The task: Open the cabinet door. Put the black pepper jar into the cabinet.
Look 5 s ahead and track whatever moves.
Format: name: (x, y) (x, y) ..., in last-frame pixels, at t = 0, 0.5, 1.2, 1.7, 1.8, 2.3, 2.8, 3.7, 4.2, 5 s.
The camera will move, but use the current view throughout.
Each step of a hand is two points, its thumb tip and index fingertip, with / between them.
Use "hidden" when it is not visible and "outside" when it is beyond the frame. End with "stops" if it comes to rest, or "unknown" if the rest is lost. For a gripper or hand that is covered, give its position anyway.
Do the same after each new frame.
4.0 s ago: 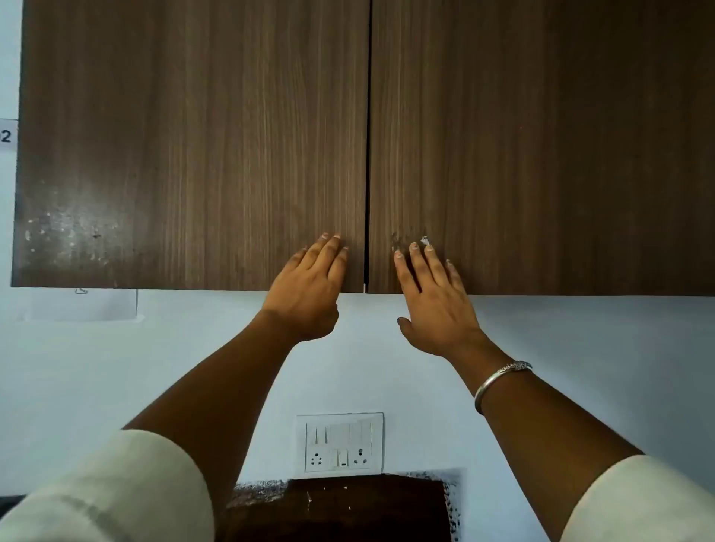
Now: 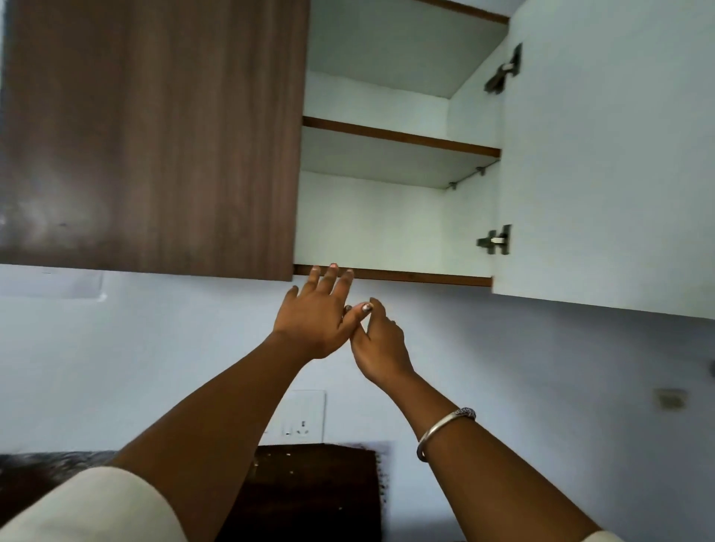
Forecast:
wooden cabinet door: (151, 140) (151, 140) (151, 140) (147, 134) (138, 121) (10, 42) outside outside hidden hidden
left hand: (365, 301)/(349, 265) (242, 295)/(242, 253) (246, 312)/(251, 263) (240, 306)/(254, 238) (238, 303)/(248, 230) (50, 292)/(77, 211) outside outside outside outside
right hand: (357, 318)/(369, 304) (261, 296)/(279, 264) (258, 276)/(303, 252) (255, 258)/(256, 262) (235, 254)/(239, 260) (28, 255)/(41, 253) unknown

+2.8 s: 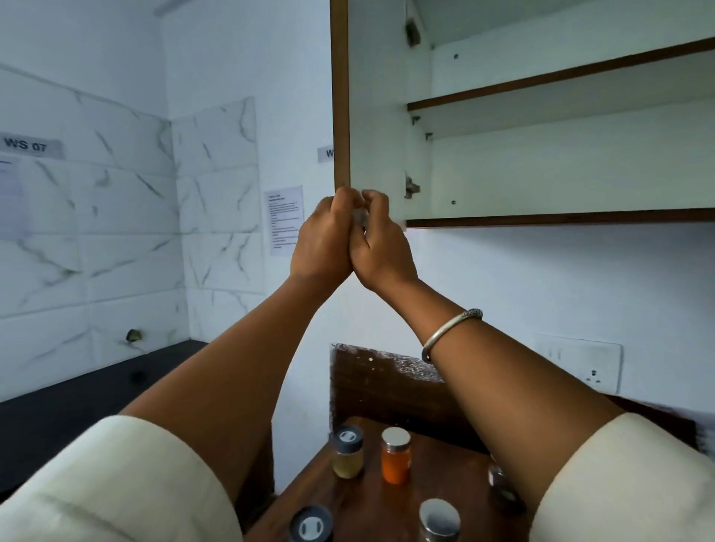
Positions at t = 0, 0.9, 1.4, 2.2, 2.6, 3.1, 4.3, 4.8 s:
wooden cabinet door: (369, 112) (337, 164) stops
black pepper jar with grey lid: (311, 526) (311, 526) (311, 526) (318, 533) (353, 479) (441, 454) (491, 407) (471, 390)
left hand: (361, 226)/(353, 207) (291, 324)/(291, 277) (310, 512)/(317, 459) outside/(311, 497) (353, 486)/(341, 436) (427, 431)/(419, 399) (497, 442)/(460, 375) (475, 422)/(438, 361)
right hand: (352, 209)/(358, 195) (276, 303)/(300, 262) (300, 488)/(318, 452) outside/(336, 496) (351, 473)/(376, 448) (433, 449)/(449, 420) (502, 410)/(502, 392) (474, 417)/(493, 382)

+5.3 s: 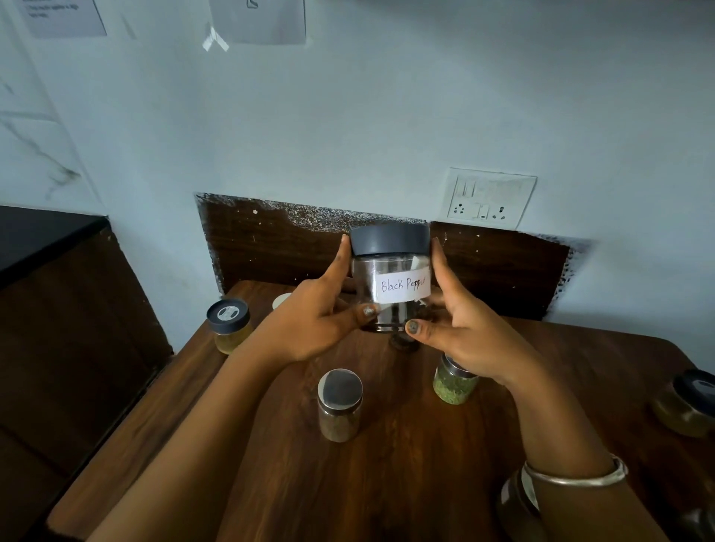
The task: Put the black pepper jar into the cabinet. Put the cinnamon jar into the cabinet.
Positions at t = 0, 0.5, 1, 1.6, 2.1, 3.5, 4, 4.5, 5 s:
black pepper jar with grey lid: (391, 277) (388, 266) (404, 201) outside outside outside outside hidden hidden
cinnamon jar with steel lid: (521, 503) (521, 503) (521, 503) (521, 503) (521, 503) (521, 503) (521, 503) (521, 503) (539, 504)
left hand: (375, 305)/(350, 219) (379, 317)/(349, 208) (366, 239)/(348, 143) outside outside (333, 46)/outside (402, 267)/(416, 203) (510, 480)/(517, 406) (537, 518)/(523, 440)
right hand: (397, 322)/(437, 233) (399, 316)/(438, 223) (404, 253)/(460, 150) outside outside (327, 41)/outside (392, 264)/(415, 212) (504, 482)/(527, 415) (539, 530)/(539, 444)

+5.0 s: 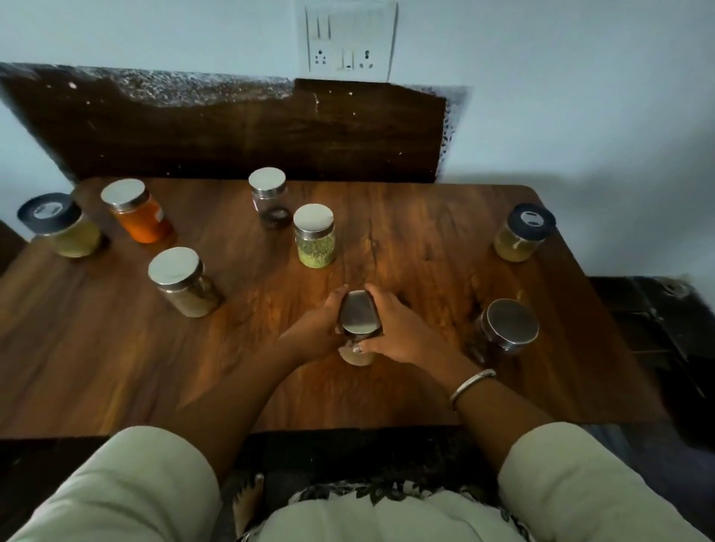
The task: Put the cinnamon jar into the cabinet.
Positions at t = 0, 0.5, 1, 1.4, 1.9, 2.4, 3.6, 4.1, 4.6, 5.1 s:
cinnamon jar with steel lid: (359, 327) (351, 241) (318, 227) (311, 212) (308, 198) (287, 191) (205, 156) outside hidden outside
left hand: (351, 337)/(347, 281) (368, 287)/(322, 187) (325, 250)/(275, 165) (319, 247)/(266, 154) (308, 251)/(273, 167) (289, 245)/(254, 157) (223, 232)/(176, 105) outside unknown
right hand: (355, 346)/(364, 282) (340, 232)/(374, 191) (329, 210)/(324, 216) (322, 195)/(325, 202) (329, 195)/(335, 188) (293, 227)/(330, 164) (225, 235)/(266, 110) outside unknown

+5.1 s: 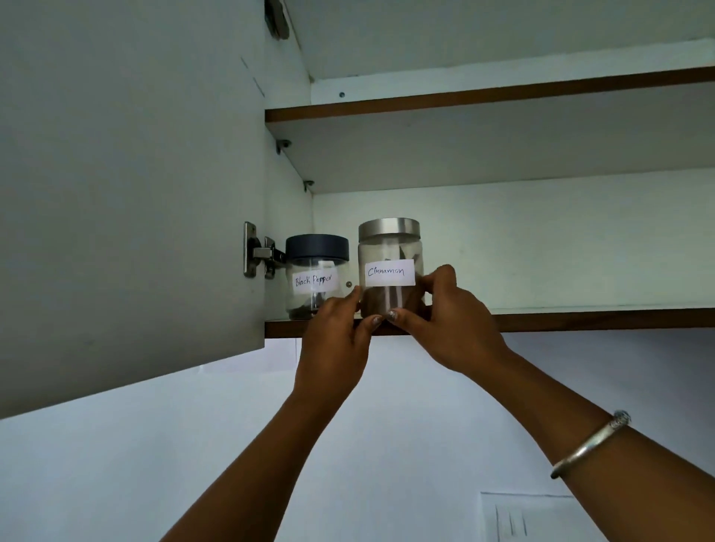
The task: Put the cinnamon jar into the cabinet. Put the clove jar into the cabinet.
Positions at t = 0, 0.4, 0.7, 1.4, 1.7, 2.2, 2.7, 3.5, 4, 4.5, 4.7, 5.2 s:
cinnamon jar with steel lid: (391, 270) (379, 273) stops
left hand: (376, 312)/(363, 282) (369, 322)/(364, 304) (369, 326)/(363, 307) (529, 531)/(501, 417) outside unknown
right hand: (386, 311)/(417, 283) (378, 304)/(410, 297) (378, 309)/(406, 303) outside/(501, 408) outside unknown

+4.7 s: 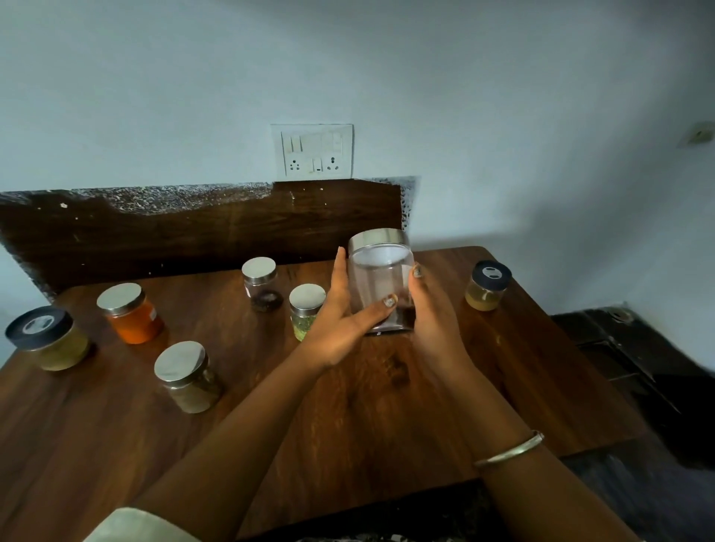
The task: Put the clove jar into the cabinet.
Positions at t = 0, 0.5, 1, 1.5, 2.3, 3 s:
clove jar with steel lid: (382, 280) (376, 275) (351, 263) (214, 208) outside outside
left hand: (390, 304)/(343, 247) (380, 311)/(341, 242) (357, 318)/(324, 229) (250, 273)/(207, 157) outside outside
right hand: (407, 265)/(394, 260) (396, 275)/(390, 252) (356, 315)/(394, 225) (241, 269)/(296, 165) outside outside

